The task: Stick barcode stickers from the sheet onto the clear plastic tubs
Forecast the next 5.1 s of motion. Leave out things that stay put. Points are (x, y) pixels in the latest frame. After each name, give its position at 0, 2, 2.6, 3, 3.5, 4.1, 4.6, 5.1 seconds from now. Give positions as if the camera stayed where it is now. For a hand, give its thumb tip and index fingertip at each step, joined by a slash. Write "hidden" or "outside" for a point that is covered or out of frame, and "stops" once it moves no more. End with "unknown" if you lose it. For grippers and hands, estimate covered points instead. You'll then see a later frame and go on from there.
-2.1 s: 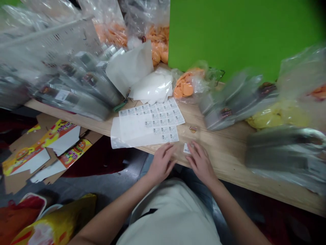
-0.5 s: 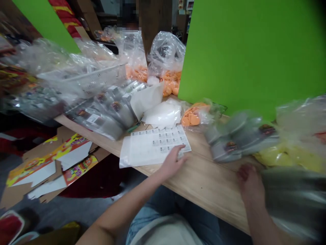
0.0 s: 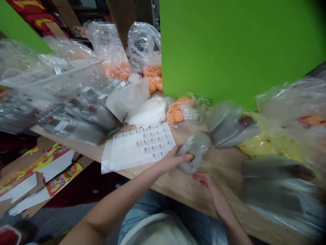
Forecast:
partly used barcode sticker sheet: (135, 151) (134, 153) (136, 168) (135, 174) (128, 177) (136, 154) stops
small stack of clear plastic tubs: (194, 152) (185, 169) stops
white barcode sticker: hidden hidden hidden hidden (146, 163) (134, 173) (213, 181) (211, 169)
left hand: (193, 157)/(187, 147) (123, 173)/(125, 163) (106, 177)/(112, 177) (118, 193)/(125, 187) (116, 174)/(121, 159) (129, 171)/(135, 168) (180, 205)/(175, 169) (183, 201)/(176, 162)

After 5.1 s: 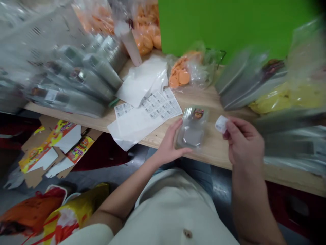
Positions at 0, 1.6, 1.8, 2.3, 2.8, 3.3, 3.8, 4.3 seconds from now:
partly used barcode sticker sheet: (143, 120) (143, 120) (143, 120) (143, 120) (143, 120) (138, 145) (136, 142) (138, 135)
clear plastic tub: (193, 127) (195, 128) (194, 126) (316, 140) hidden hidden hidden hidden
white barcode sticker: (222, 125) (193, 137) (194, 135) outside hidden hidden hidden hidden
left hand: (193, 154)/(184, 122) (187, 148)/(192, 139) (166, 138)/(167, 129) (208, 156)/(211, 139) (143, 151)/(144, 150) (117, 149)/(124, 148) (124, 147)/(127, 150) (127, 140)/(131, 142)
right hand: (225, 125)/(228, 120) (201, 140)/(209, 128) (191, 144)/(198, 126) (299, 162)/outside (146, 151)/(139, 142) (146, 165)/(138, 158) (133, 140)/(134, 140) (140, 129)/(140, 131)

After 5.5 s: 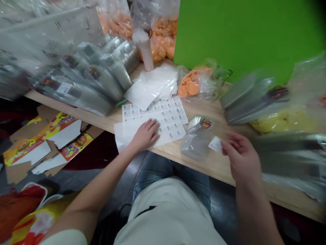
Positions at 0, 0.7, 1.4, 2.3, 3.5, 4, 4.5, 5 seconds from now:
partly used barcode sticker sheet: (150, 131) (155, 119) (155, 119) (151, 129) (139, 155) (133, 123) (104, 152) (100, 143)
white barcode sticker: (216, 144) (200, 144) (205, 151) hidden hidden hidden hidden hidden
left hand: (157, 134)/(157, 123) (193, 144)/(197, 136) (185, 143)/(185, 134) (156, 152)/(155, 141) (140, 160)/(143, 155) (156, 122)/(157, 121) (127, 128)/(120, 125) (128, 131)/(124, 127)
right hand: (224, 142)/(229, 134) (205, 140)/(209, 132) (197, 161)/(206, 140) (256, 170)/(260, 150) (148, 146)/(147, 149) (195, 145)/(195, 142) (175, 165)/(171, 154) (100, 141)/(103, 136)

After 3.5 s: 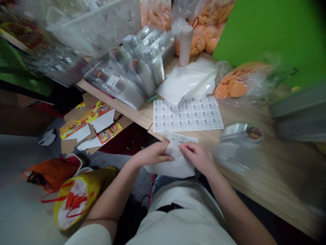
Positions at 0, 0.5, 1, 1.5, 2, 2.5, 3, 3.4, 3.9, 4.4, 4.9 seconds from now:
partly used barcode sticker sheet: (173, 155) (171, 121) (136, 144) (132, 136) (131, 125) (170, 124) (175, 123) stops
keys with green strap and blue fob: (153, 98) (153, 98) (153, 98) (153, 98) (153, 98) (158, 91) (163, 108) (168, 125) (164, 129) stops
white barcode sticker: hidden hidden hidden hidden (162, 156) (162, 144) (162, 132) (163, 121) (271, 161) (247, 155) (247, 155)
left hand: (174, 160)/(176, 155) (195, 124)/(194, 122) (159, 125)/(152, 120) (158, 127)/(154, 122) (159, 163)/(158, 157) (159, 96)/(168, 87) (158, 90)/(167, 75) (168, 134)/(165, 119) (236, 172)/(229, 138) (241, 168)/(245, 142) (237, 167)/(244, 158)
right hand: (182, 147)/(179, 150) (252, 162)/(261, 161) (217, 177)/(222, 167) (137, 134)/(138, 130) (141, 113)/(141, 112) (183, 125)/(187, 114) (175, 132)/(180, 121) (190, 139)/(191, 125) (278, 164)/(289, 150) (257, 156)/(265, 142) (261, 159)/(278, 147)

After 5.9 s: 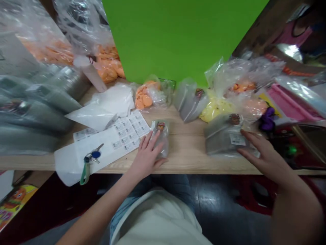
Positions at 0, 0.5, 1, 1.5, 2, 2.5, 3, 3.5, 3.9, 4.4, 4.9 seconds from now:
partly used barcode sticker sheet: (98, 151) (98, 151) (102, 161) (103, 162) (105, 168) (105, 173) (103, 185) (106, 184) (107, 181) (114, 171) (115, 169)
keys with green strap and blue fob: (90, 160) (90, 160) (90, 160) (90, 159) (88, 142) (76, 141) stops
white barcode sticker: hidden hidden hidden hidden hidden hidden hidden hidden hidden (52, 219) (61, 197)
left hand: (165, 158)/(167, 142) (112, 178)/(114, 177) (107, 174)/(108, 174) (92, 158)/(92, 154) (102, 159)/(96, 154) (92, 156)/(89, 153) (98, 184)/(102, 182) (103, 183)/(105, 186) (105, 182)/(109, 183) (107, 181)/(112, 173) (104, 185)/(111, 174)
right hand: (245, 153)/(245, 131) (136, 167)/(126, 156) (111, 170)/(114, 162) (114, 168)/(114, 159) (122, 176)/(113, 174) (130, 179)/(119, 179) (120, 182)/(112, 178) (113, 169)/(109, 170) (109, 176)/(105, 175) (68, 220)/(59, 207) (75, 206)/(62, 200)

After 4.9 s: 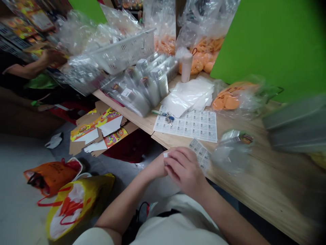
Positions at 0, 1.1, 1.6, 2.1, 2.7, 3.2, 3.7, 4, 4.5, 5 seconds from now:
partly used barcode sticker sheet: (198, 157) (176, 178) (177, 177) (177, 176) (176, 173) (182, 177) (191, 158) (180, 166) (181, 168) (192, 146)
white barcode sticker: (167, 154) (171, 156) (172, 158) (170, 150) (166, 139) (169, 144) (169, 137) (168, 136) (166, 141) (169, 131)
white barcode sticker: hidden hidden (183, 152) (155, 163) (150, 149) (152, 156) (155, 149) (153, 146) (149, 152) (155, 143)
white barcode sticker: hidden hidden hidden hidden hidden hidden (168, 152) (167, 151) (164, 160) (171, 147)
right hand: (173, 167)/(168, 157) (189, 154)/(187, 150) (190, 153)/(186, 153) (164, 177)/(158, 170) (198, 150)/(199, 143) (196, 153)/(191, 148) (169, 171)/(165, 161) (201, 150)/(213, 132) (191, 156)/(188, 150) (172, 172)/(166, 169)

